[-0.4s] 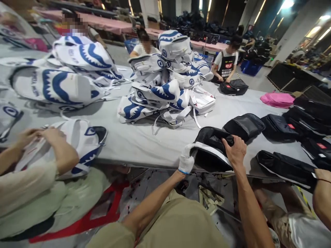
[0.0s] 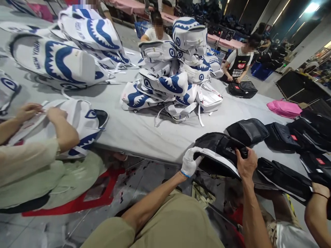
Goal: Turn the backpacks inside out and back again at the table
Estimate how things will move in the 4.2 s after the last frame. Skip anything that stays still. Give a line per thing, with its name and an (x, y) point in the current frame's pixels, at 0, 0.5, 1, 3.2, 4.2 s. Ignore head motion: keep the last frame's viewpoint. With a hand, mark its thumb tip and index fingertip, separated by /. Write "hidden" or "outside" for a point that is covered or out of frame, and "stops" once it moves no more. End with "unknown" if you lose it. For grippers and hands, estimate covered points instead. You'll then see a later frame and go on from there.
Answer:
backpack with black lining and white-blue shark print: (217, 154) (220, 158) (215, 154) (218, 213) (270, 235)
left hand: (202, 155)/(200, 151) (207, 163)/(211, 162) (200, 155)/(199, 150) (197, 215)/(202, 224) (280, 229)/(268, 216)
right hand: (237, 149)/(242, 148) (245, 154)/(249, 156) (233, 142)/(236, 145) outside (289, 238)/(277, 247)

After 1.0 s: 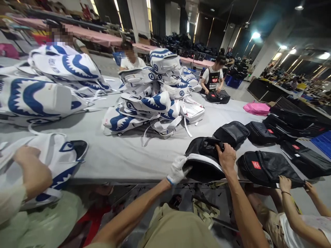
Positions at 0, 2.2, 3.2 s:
backpack with black lining and white-blue shark print: (205, 160) (218, 219) (271, 227)
left hand: (191, 165)/(190, 159) (198, 230)/(206, 238) (278, 218)/(265, 209)
right hand: (217, 144)/(221, 147) outside (287, 225)/(281, 239)

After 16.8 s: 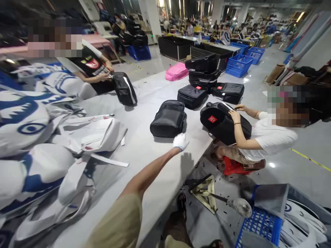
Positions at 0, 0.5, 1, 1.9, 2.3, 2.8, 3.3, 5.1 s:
backpack with black lining and white-blue shark print: (169, 118) (165, 122) (167, 184) (122, 224) (116, 240) (126, 220) outside (135, 217)
left hand: (188, 141)/(186, 134) (178, 141)/(173, 133) (159, 239)/(164, 213) (104, 228)/(102, 213) (106, 241)/(116, 223) outside outside (156, 217)/(156, 212)

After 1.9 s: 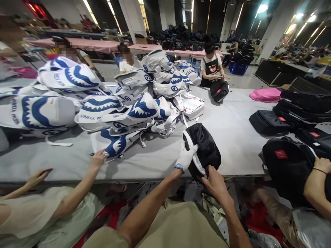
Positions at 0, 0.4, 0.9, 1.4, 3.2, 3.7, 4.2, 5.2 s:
backpack with black lining and white-blue shark print: (202, 149) (198, 152) (198, 151) (193, 158) (201, 154) (196, 159) (232, 207) (289, 239)
left hand: (194, 144)/(191, 139) (186, 151)/(188, 149) (175, 167)/(176, 169) (172, 159)/(167, 150) (194, 170)/(195, 168) unknown
right hand: (203, 172)/(206, 171) (191, 153)/(193, 143) (222, 146)/(217, 133) (206, 153)/(205, 145) (209, 156)/(212, 149) (214, 169)/(214, 166) outside outside

